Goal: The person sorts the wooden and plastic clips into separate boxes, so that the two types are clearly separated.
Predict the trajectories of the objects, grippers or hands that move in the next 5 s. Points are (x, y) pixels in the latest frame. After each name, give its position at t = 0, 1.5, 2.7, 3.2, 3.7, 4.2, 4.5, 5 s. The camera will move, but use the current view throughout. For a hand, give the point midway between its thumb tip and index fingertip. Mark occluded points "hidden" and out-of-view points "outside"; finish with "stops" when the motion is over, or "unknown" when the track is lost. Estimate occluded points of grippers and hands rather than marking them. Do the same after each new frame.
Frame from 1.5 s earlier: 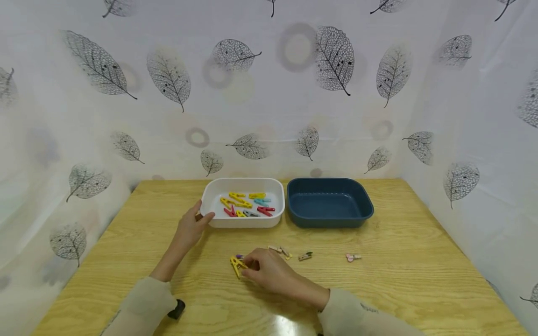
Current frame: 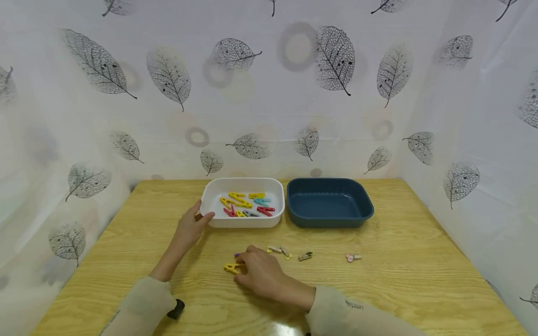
yellow plastic clip: (234, 268) (244, 249) (254, 217) (263, 203) (266, 193) (268, 187) (268, 185) (267, 183)
right hand: (235, 272) (244, 254) (255, 223) (260, 209) (264, 197) (266, 193) (266, 189) (266, 186)

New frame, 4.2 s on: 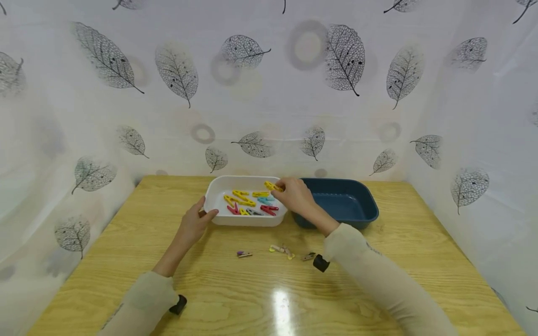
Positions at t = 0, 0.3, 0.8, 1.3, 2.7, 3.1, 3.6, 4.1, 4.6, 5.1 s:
right hand: (271, 192) (271, 188) (271, 185) (270, 184) (274, 182) (278, 183) (291, 184) (310, 188) (329, 190) (346, 193)

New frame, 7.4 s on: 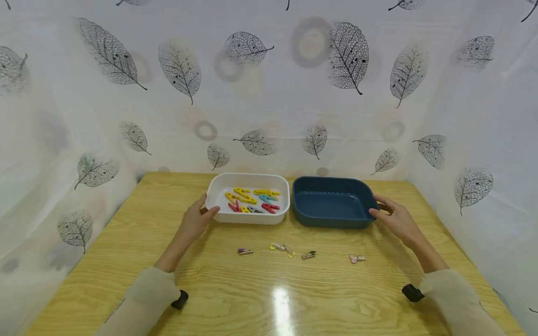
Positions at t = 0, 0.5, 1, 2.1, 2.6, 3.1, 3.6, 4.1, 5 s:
left hand: (209, 201) (210, 201) (210, 200) (210, 198) (225, 212) (237, 232) (241, 244) (241, 250) (243, 252)

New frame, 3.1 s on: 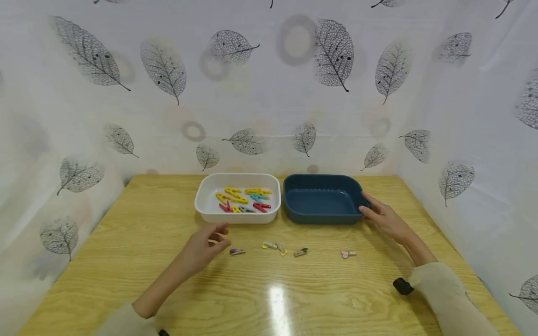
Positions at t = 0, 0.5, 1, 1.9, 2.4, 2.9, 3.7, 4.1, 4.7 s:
wooden clip with purple decoration: (237, 251) (237, 251) (237, 251) (238, 252) (238, 251) (239, 250) (246, 240) (257, 228) (267, 211)
left hand: (228, 233) (232, 245) (233, 250) (235, 253) (235, 253) (236, 253) (245, 243) (256, 232) (268, 214)

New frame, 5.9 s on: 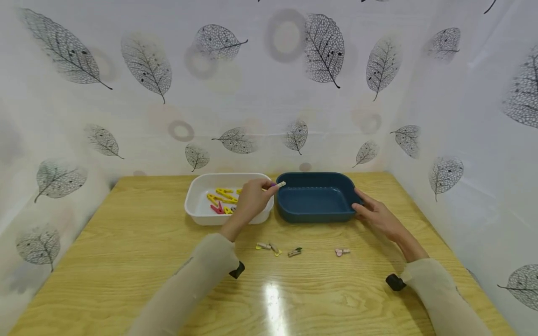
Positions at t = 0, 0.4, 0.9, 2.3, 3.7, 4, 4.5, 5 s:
wooden clip with purple decoration: (280, 185) (287, 181) (292, 177) (287, 195) stops
left hand: (278, 188) (285, 182) (291, 178) (287, 175) (274, 185) (269, 190) (263, 201) (257, 215)

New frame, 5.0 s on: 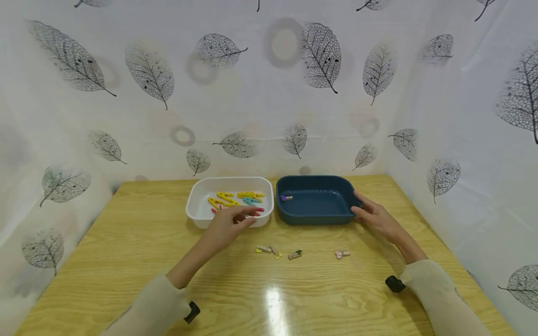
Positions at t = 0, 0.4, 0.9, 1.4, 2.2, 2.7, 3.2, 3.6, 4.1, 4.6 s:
left hand: (257, 217) (251, 226) (253, 238) (255, 246) (260, 245) (261, 247) (263, 249) stops

